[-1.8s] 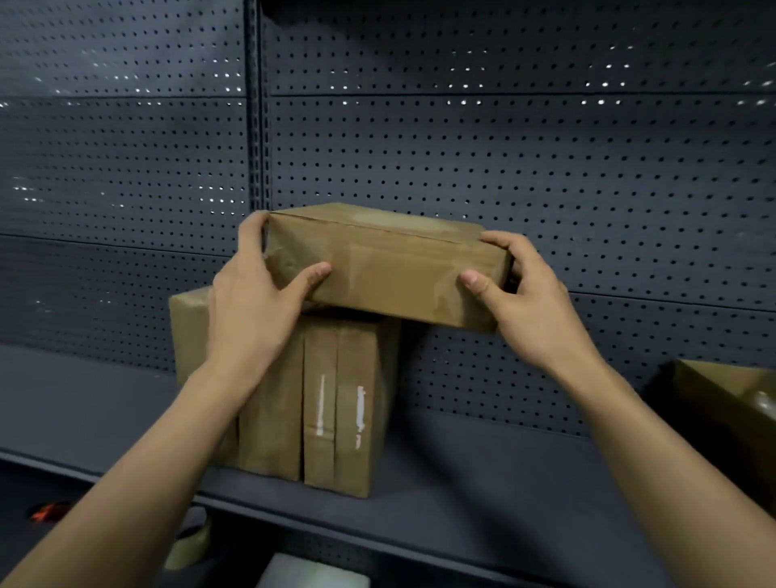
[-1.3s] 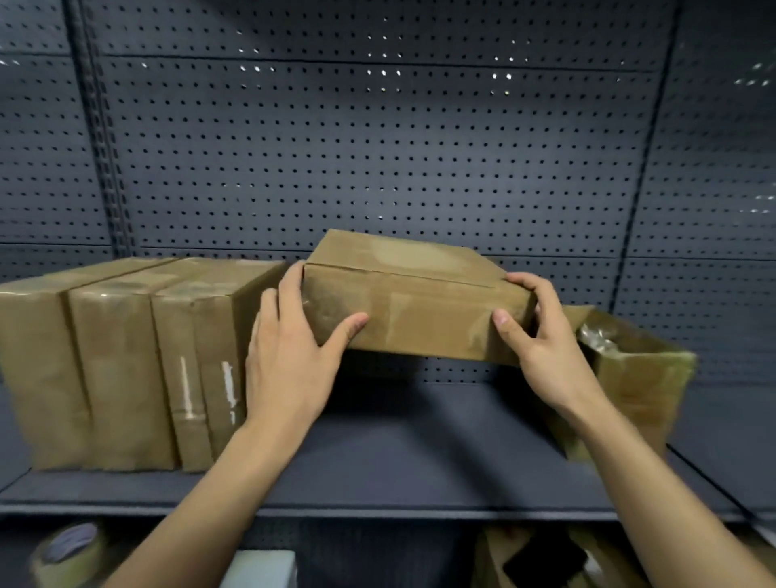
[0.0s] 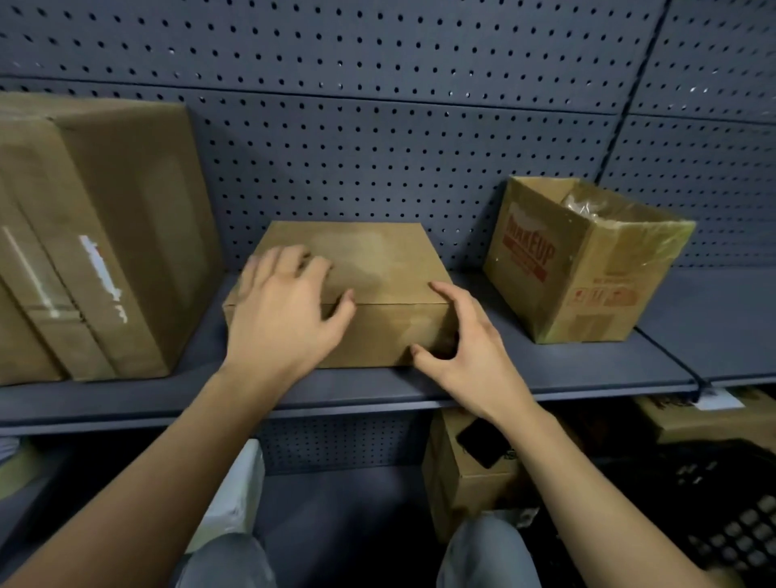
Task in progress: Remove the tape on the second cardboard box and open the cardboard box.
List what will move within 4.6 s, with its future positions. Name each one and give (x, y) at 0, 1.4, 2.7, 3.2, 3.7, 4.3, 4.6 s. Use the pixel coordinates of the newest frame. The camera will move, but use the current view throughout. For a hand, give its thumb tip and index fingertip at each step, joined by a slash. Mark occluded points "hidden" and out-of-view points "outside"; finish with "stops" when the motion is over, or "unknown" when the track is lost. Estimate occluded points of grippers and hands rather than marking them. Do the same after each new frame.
left hand: (351, 288)/(322, 273) (360, 293)/(356, 287) stops
right hand: (410, 343)/(431, 279) (432, 328)/(432, 279) (432, 330)/(427, 285) (429, 333)/(426, 283) stops

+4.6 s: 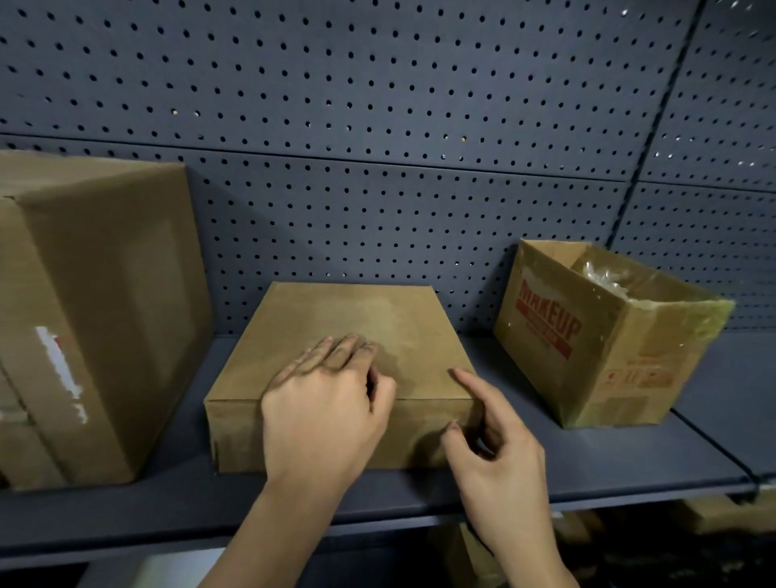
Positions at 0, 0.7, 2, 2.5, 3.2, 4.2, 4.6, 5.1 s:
flat brown cardboard box: (348, 370) (348, 370) (348, 370) (348, 370) (346, 342) (323, 368) (333, 373) (349, 384)
clear packing tape strip: hidden hidden (482, 429) (496, 430) (481, 346) (467, 420) (470, 421) (491, 442)
left hand: (367, 377)/(368, 366) (365, 377)/(365, 365) (366, 375)/(368, 367) (364, 371)/(362, 360) (384, 353)/(370, 308) (453, 455)/(414, 384) (455, 471)/(425, 389) (483, 525)/(433, 414)
right hand: (445, 427)/(447, 370) (440, 436)/(453, 447) (467, 439)/(483, 459) (503, 430)/(518, 449) (489, 357)/(492, 355) (476, 413)/(481, 416) (488, 392)/(471, 401) (486, 420)/(474, 437)

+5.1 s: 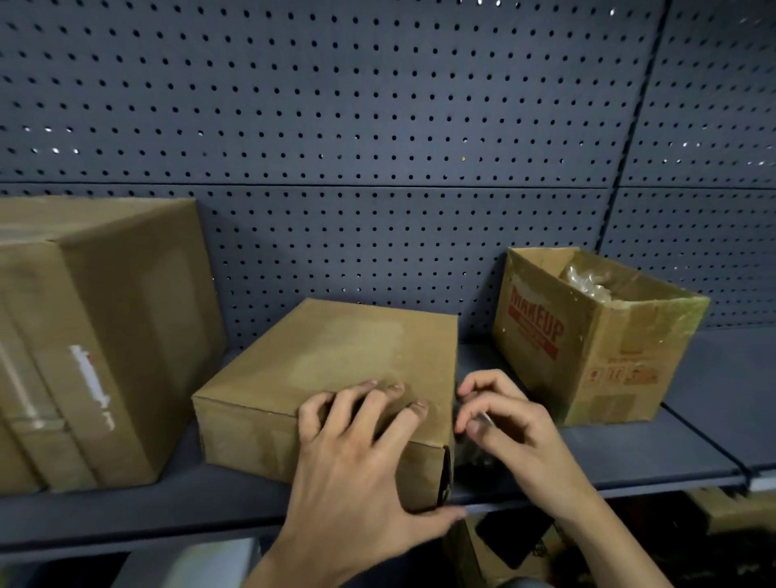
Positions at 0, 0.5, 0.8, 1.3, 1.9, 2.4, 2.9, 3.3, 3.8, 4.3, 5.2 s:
flat brown cardboard box: (342, 390) (336, 401) (333, 404) (346, 410) (360, 411) (366, 403) (359, 397) (360, 394) (355, 387) (351, 377) (341, 377)
clear packing tape strip: (470, 439) (445, 465) (451, 441) (462, 443) (468, 437) (473, 432) (474, 431) (473, 430) (461, 437) (458, 432) (474, 435)
left hand: (465, 515)/(420, 415) (412, 521)/(393, 436) (401, 525)/(387, 437) (394, 535)/(387, 447) (427, 501)/(397, 406) (393, 466)/(389, 395) (349, 458)/(358, 396) (338, 451)/(352, 394) (395, 425)/(363, 368) (382, 428)/(359, 377) (389, 425)/(376, 344)
right hand: (465, 419)/(456, 435) (452, 430)/(440, 446) (473, 402)/(461, 411) (486, 369)/(474, 384) (412, 492)/(414, 389) (466, 431)/(439, 377) (505, 410)/(462, 364) (506, 414)/(453, 375) (422, 443)/(427, 376) (445, 427)/(445, 372) (472, 401)/(469, 416)

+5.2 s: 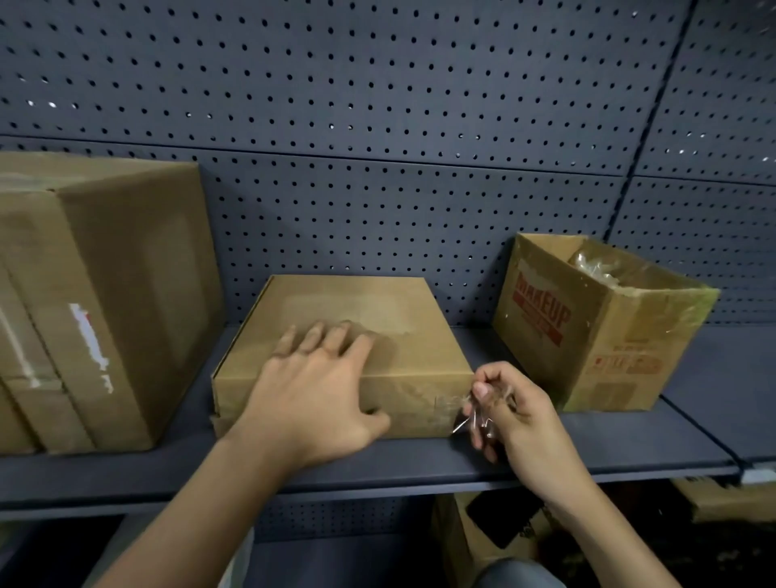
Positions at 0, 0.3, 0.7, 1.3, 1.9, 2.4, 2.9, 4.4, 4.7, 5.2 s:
flat brown cardboard box: (346, 352) (346, 353) (341, 356) (342, 356) (344, 353) (342, 357) (343, 358) (347, 375) (355, 385) (355, 387)
clear packing tape strip: (477, 415) (464, 412) (476, 423) (486, 417) (477, 410) (479, 389) (485, 392) (468, 420) (457, 450) (457, 447)
left hand: (392, 400)/(382, 321) (431, 402)/(412, 333) (422, 407)/(405, 337) (419, 411)/(417, 327) (419, 403)/(415, 331) (418, 409)/(417, 331) (415, 420)/(420, 333) (380, 458)/(406, 369) (373, 386)/(385, 350) (418, 400)/(382, 335)
right hand: (476, 381)/(472, 396) (469, 388)/(471, 399) (442, 442)/(472, 395) (479, 395)/(480, 421) (504, 374)/(495, 395) (478, 343)/(472, 354) (477, 381)/(465, 355) (432, 447)/(415, 375) (417, 465)/(412, 391) (419, 462)/(419, 402)

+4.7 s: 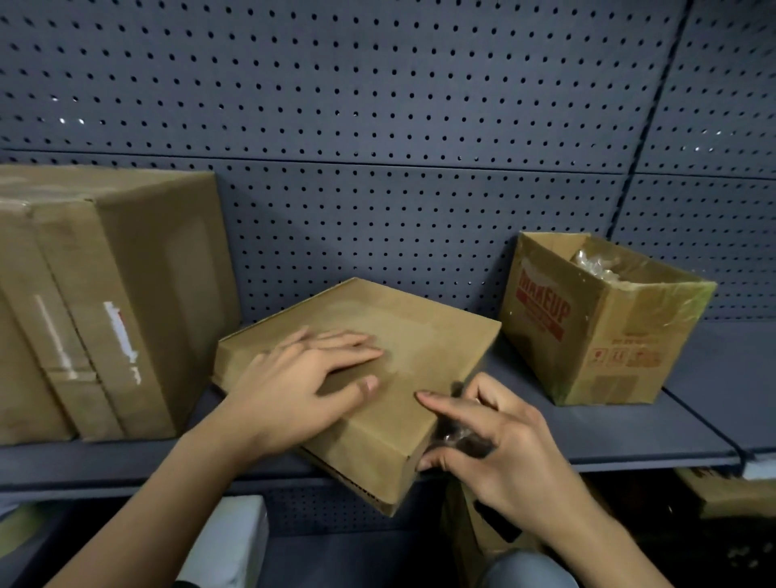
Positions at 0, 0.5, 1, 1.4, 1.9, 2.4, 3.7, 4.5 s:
flat brown cardboard box: (361, 376) (362, 379) (387, 380) (384, 365) (372, 350) (366, 347) stops
clear packing tape strip: (457, 435) (457, 432) (536, 364) (528, 380) (512, 390) hidden (460, 409) (463, 409)
left hand: (378, 376)/(390, 344) (420, 388)/(387, 330) (401, 403)/(409, 341) (369, 364)/(382, 333) (348, 331)/(353, 310) (381, 334)/(374, 326) (378, 333)/(375, 321) (372, 336)/(378, 318)
right hand: (420, 450)/(415, 381) (422, 447)/(421, 391) (536, 356)/(521, 342) (524, 358)/(502, 352) (497, 371)/(476, 358) (508, 374)/(497, 386) (414, 387)/(440, 413) (421, 383)/(429, 406)

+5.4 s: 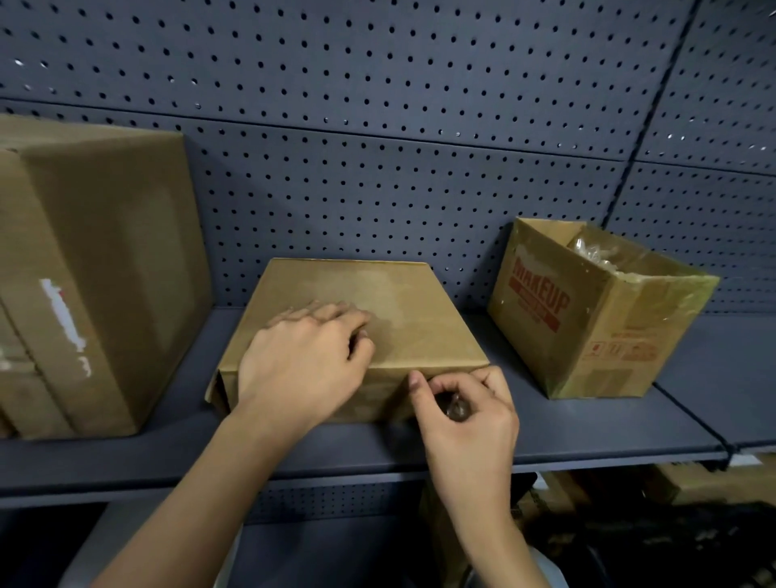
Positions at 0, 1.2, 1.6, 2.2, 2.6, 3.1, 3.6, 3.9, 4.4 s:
flat brown cardboard box: (353, 336) (353, 336) (353, 336) (353, 336) (353, 339) (359, 355) (361, 367) (341, 370) (341, 370)
clear packing tape strip: (458, 407) (456, 418) (459, 419) (498, 414) (515, 411) (489, 431) (457, 490) (415, 510) (416, 490)
left hand: (362, 325)/(369, 303) (361, 325)/(369, 299) (362, 322)/(370, 296) (361, 323)/(371, 301) (359, 326)/(372, 303) (365, 339)/(374, 335) (327, 342)/(340, 328) (396, 428)/(381, 343) (389, 449)/(385, 348)
right hand: (412, 371)/(420, 394) (417, 384)/(429, 406) (430, 386)/(430, 412) (531, 406)/(528, 425) (532, 378)/(529, 385) (502, 383)/(485, 393) (450, 437)/(434, 453) (392, 443)/(371, 456) (422, 440)/(401, 443)

